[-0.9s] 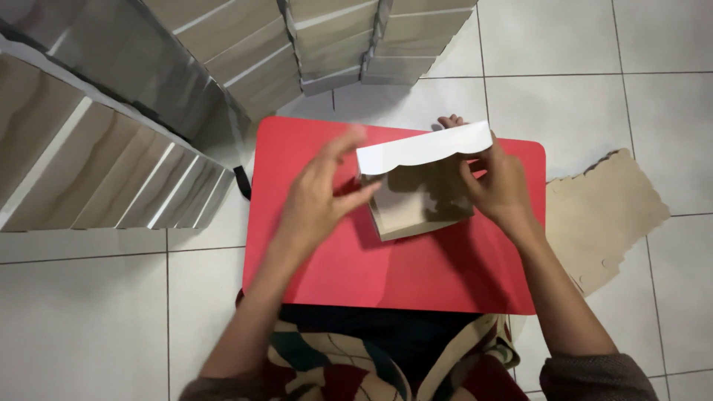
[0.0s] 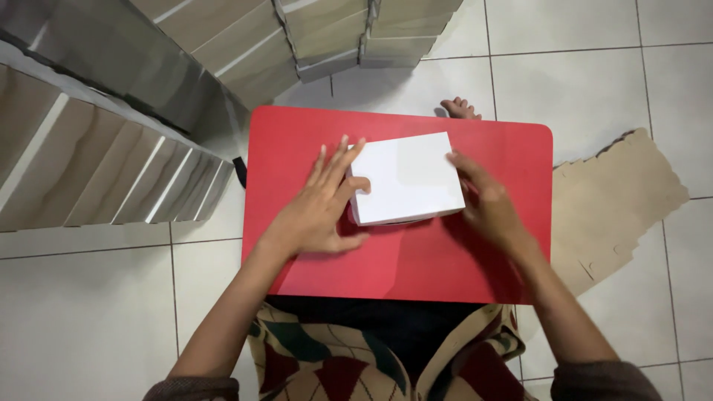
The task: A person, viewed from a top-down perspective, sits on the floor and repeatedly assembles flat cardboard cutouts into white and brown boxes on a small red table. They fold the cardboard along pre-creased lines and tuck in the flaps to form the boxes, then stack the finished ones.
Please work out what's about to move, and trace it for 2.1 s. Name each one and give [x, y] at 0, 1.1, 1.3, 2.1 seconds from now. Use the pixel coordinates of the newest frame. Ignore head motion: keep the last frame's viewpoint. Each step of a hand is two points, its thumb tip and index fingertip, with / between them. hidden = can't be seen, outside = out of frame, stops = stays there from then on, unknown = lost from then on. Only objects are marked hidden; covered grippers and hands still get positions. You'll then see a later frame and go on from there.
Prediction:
white and brown cardboard box: [405, 179] [401, 178] [401, 178] [406, 221]
left hand: [359, 239]/[368, 190] [365, 235]/[364, 188] [391, 213]/[371, 165] [375, 259]/[357, 215]
right hand: [460, 186]/[451, 157] [440, 213]/[453, 168] [460, 198]/[470, 145] [455, 226]/[454, 204]

